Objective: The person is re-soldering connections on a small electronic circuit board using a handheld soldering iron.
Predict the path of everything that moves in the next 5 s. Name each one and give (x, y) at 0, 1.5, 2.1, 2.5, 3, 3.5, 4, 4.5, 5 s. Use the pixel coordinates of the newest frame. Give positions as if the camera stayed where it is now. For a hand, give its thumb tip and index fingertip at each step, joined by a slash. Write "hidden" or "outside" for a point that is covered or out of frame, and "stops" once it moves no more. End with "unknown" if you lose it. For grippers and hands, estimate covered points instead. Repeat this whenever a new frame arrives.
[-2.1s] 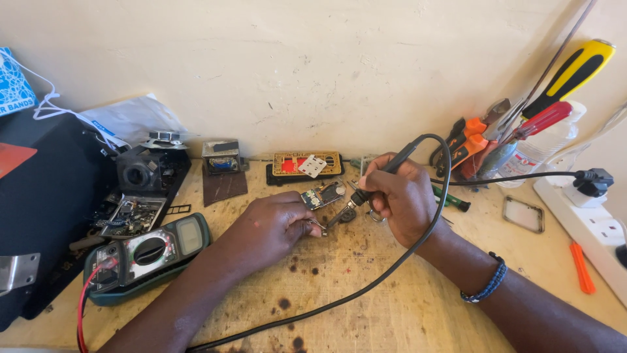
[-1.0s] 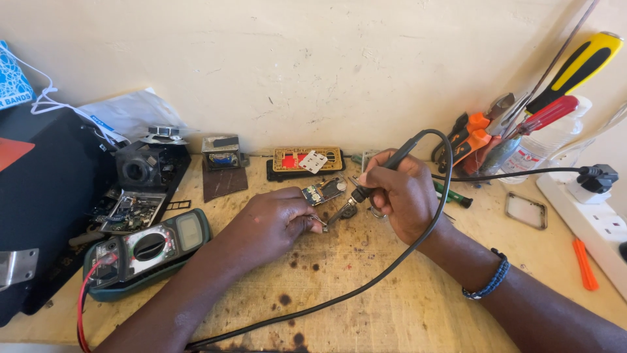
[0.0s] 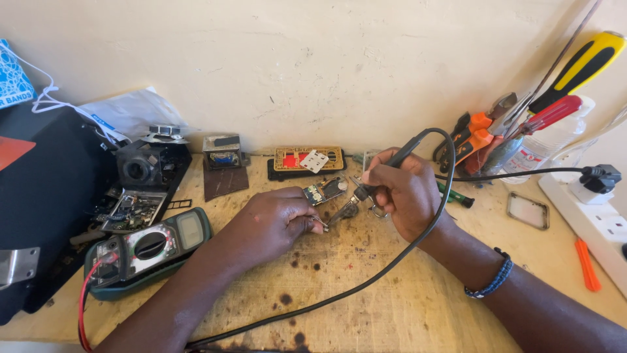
tangled silver solder wire: (317, 221) (318, 220) (317, 220) (318, 220) (319, 220) (317, 218) (317, 221) (317, 220) (299, 224)

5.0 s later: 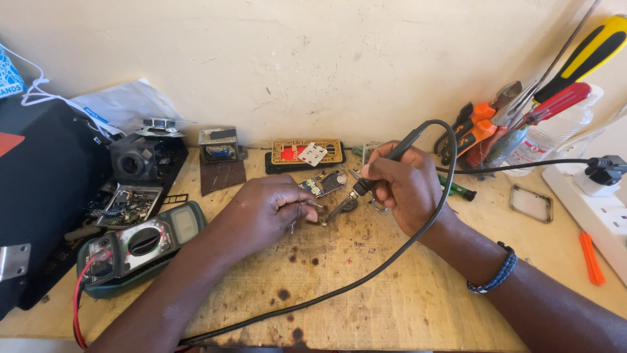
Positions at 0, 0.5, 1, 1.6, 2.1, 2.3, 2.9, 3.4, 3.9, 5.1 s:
tangled silver solder wire: (298, 220) (292, 219) (290, 221) (291, 229) (294, 235) stops
left hand: (311, 206)/(317, 204) (302, 203)/(311, 196) (301, 208)/(312, 196) (306, 217)/(314, 208) (311, 224)/(316, 215) stops

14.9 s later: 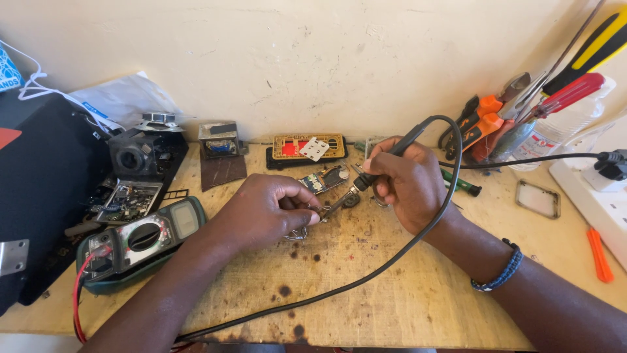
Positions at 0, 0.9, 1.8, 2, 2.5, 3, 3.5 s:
black corded soldering iron: (376, 170) (377, 175) (375, 180) (375, 180) (376, 182) (374, 182) (402, 152)
tangled silver solder wire: (298, 232) (298, 234) (297, 235) (297, 235) (297, 232) (294, 228) (292, 220)
left hand: (311, 218)/(319, 209) (312, 221)/(319, 211) (312, 220)/(319, 213) (312, 219)/(318, 213) (313, 216)/(317, 210) (308, 210)/(314, 202) (302, 201)/(309, 193)
right hand: (365, 165)/(368, 162) (363, 171)/(366, 167) (357, 181)/(362, 178) (357, 183)/(363, 178) (356, 185)/(362, 181) (352, 186)/(358, 181) (387, 149)/(395, 141)

